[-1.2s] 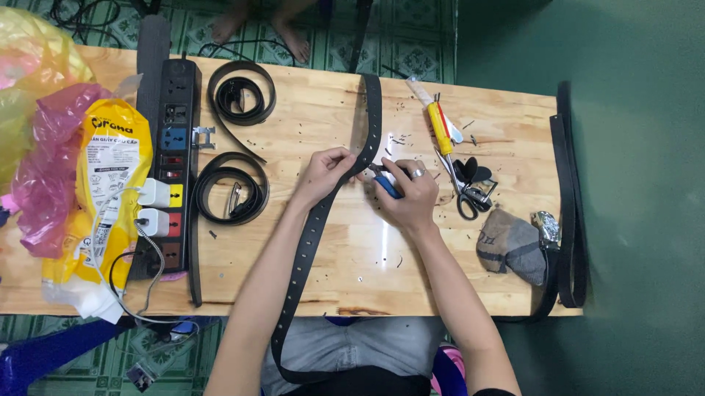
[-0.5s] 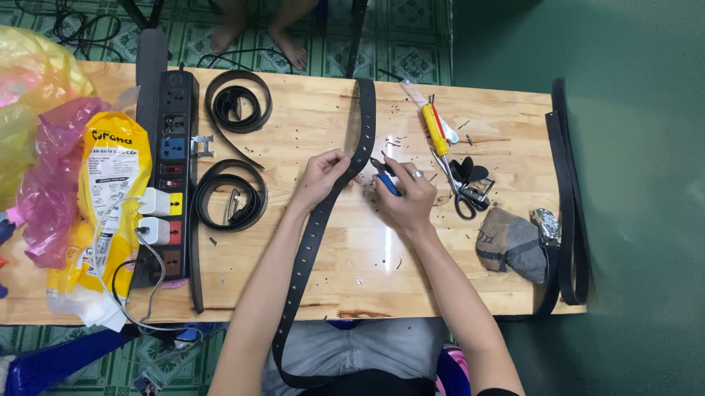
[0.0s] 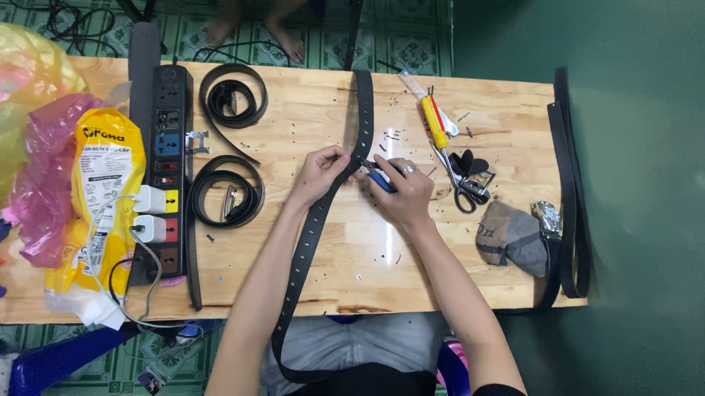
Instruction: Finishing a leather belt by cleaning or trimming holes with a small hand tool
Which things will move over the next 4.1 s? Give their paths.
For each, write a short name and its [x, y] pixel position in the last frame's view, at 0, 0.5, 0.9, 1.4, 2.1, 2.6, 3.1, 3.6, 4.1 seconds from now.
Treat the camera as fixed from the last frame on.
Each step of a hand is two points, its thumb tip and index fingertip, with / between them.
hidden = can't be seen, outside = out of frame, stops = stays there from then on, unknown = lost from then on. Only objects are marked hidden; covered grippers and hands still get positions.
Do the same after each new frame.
blue-handled cutting nippers: [377, 176] [380, 177] [378, 177] [383, 174] [378, 176] [380, 173] [381, 171] [394, 162] [388, 164]
left hand: [352, 155]/[353, 162] [352, 156]/[355, 156] [356, 158]/[359, 157] [357, 159]/[361, 156] [357, 164]/[359, 157] [357, 159]/[359, 152] [359, 160]/[361, 156] [348, 155]/[349, 155] [342, 180]/[343, 153]
right hand: [370, 175]/[375, 159] [369, 175]/[378, 155] [370, 173]/[374, 158] [372, 169]/[381, 152] [371, 170]/[378, 156] [371, 168]/[379, 149] [375, 168]/[383, 153] [383, 162]/[396, 141] [381, 166]/[392, 146]

